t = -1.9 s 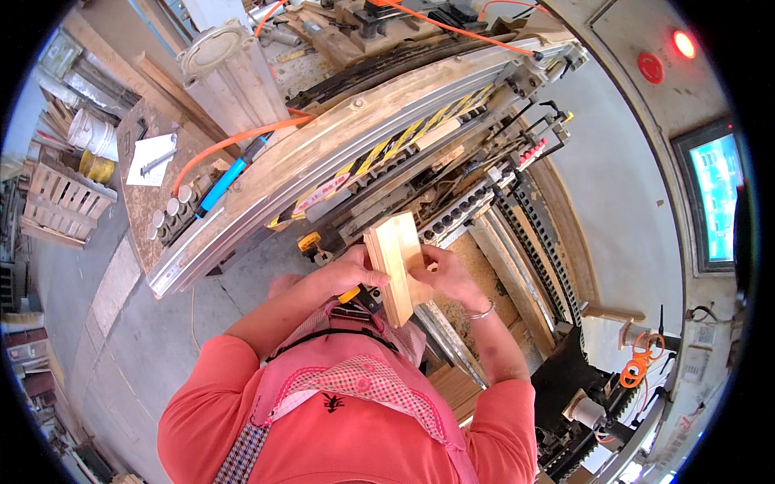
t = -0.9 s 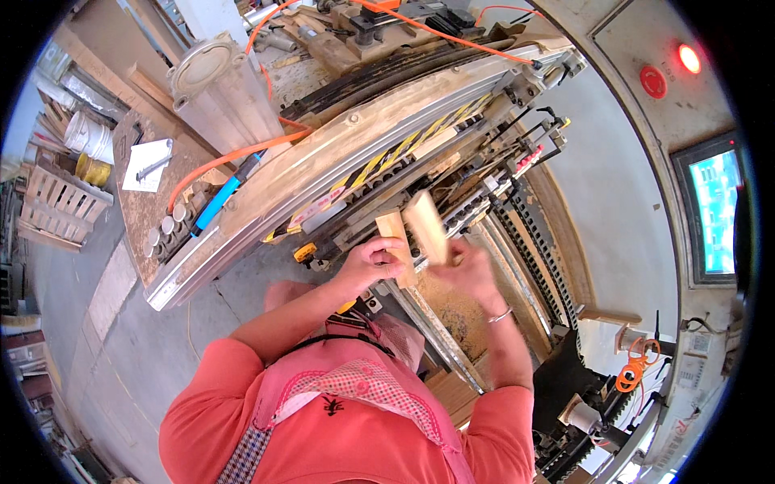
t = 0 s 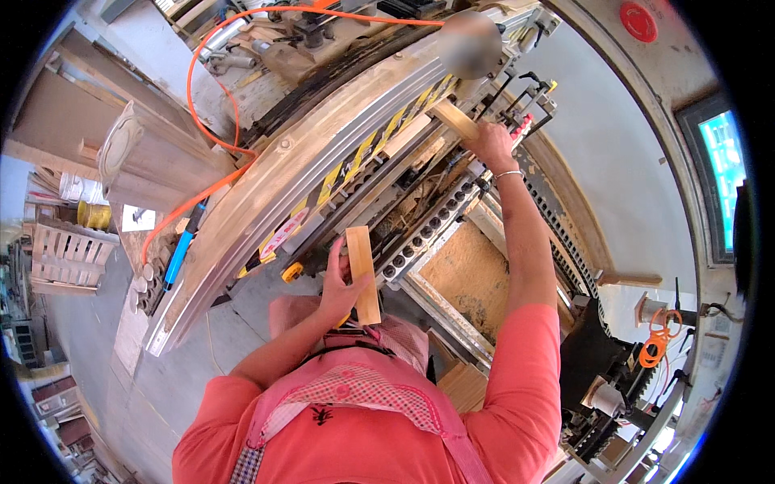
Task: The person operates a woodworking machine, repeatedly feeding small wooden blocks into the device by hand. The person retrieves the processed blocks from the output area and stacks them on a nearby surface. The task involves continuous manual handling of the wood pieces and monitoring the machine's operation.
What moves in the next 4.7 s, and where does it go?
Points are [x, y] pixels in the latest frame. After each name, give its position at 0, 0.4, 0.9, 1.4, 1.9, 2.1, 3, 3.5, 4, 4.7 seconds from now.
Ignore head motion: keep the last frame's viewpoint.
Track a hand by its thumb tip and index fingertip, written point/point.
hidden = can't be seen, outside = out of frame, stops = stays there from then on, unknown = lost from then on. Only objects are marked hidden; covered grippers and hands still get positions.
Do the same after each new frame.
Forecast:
left hand: [369, 277]/[343, 239] [367, 277]/[344, 240] [368, 278]/[346, 240] [366, 275]/[343, 240] [365, 281]/[355, 256] [362, 285]/[357, 270] [363, 289]/[358, 277] [365, 288]/[358, 277] [364, 289]/[357, 275] [375, 289]/[365, 277]
right hand: [468, 142]/[479, 134] [457, 145]/[474, 139] [463, 151]/[479, 143] [462, 149]/[475, 141] [460, 148]/[473, 141] [459, 149]/[473, 143] [453, 144]/[468, 138] stops

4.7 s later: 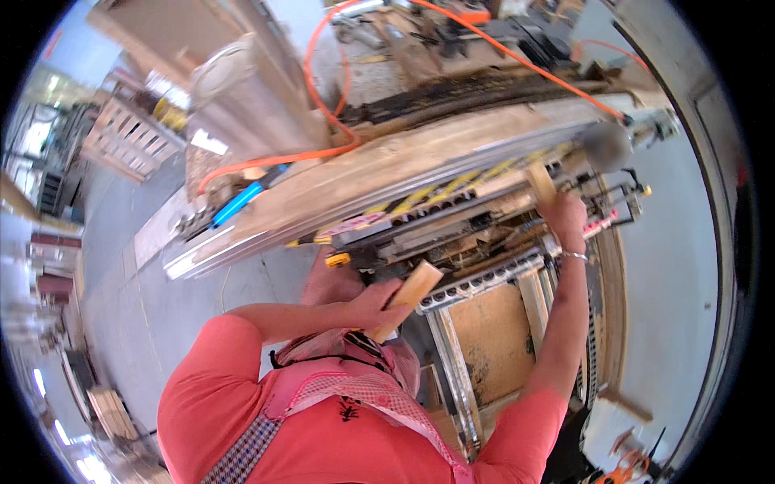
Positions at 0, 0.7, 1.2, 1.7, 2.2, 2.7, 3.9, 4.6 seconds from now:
small light wooden block: [542, 188] [545, 205] [545, 205] [545, 205] [545, 205] [544, 194] [438, 304] [402, 300]
small light wooden block: [404, 300] [390, 304] [399, 319] [486, 323] [570, 228] [555, 190] [470, 309] [553, 195]
left hand: [406, 311]/[402, 295] [387, 314]/[395, 300] [391, 338]/[401, 327] [413, 324]/[424, 304] [410, 312]/[419, 285] [410, 312]/[419, 287] [445, 319]/[460, 300] [408, 296]/[415, 294]
right hand: [540, 207]/[556, 205] [489, 243]/[500, 237] [382, 343]/[409, 336] [467, 343]/[488, 341] [559, 260]/[577, 251] [547, 217]/[564, 214] [450, 345]/[468, 333] [550, 225]/[568, 223]

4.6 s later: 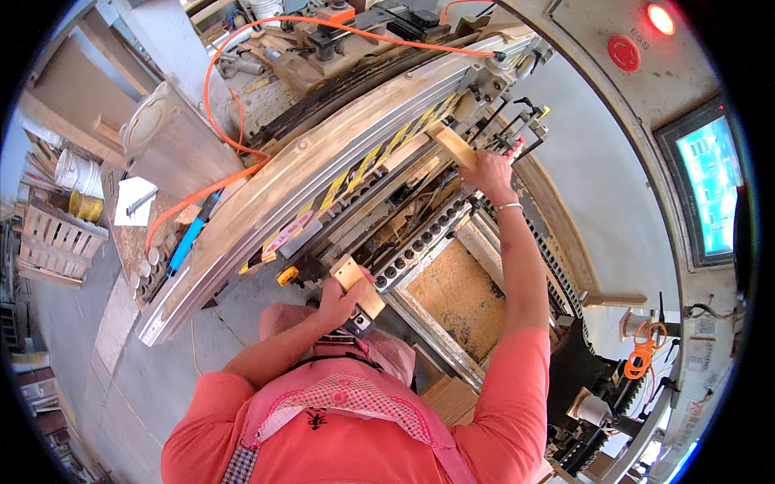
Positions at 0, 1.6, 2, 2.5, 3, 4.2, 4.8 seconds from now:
small light wooden block: [357, 287] [357, 293] [357, 292] [357, 292] [330, 313] [210, 257] [214, 256]
left hand: [362, 283]/[367, 279] [367, 295]/[364, 286] [368, 294]/[365, 285] [369, 295]/[367, 286] [337, 307]/[334, 301] [204, 255]/[203, 253] [205, 254]/[207, 252]
right hand: [461, 171]/[477, 164] [457, 163]/[471, 154] [446, 155]/[463, 149] [447, 156]/[461, 150] [451, 154]/[468, 150] [486, 283]/[494, 275] [469, 316]/[479, 314]

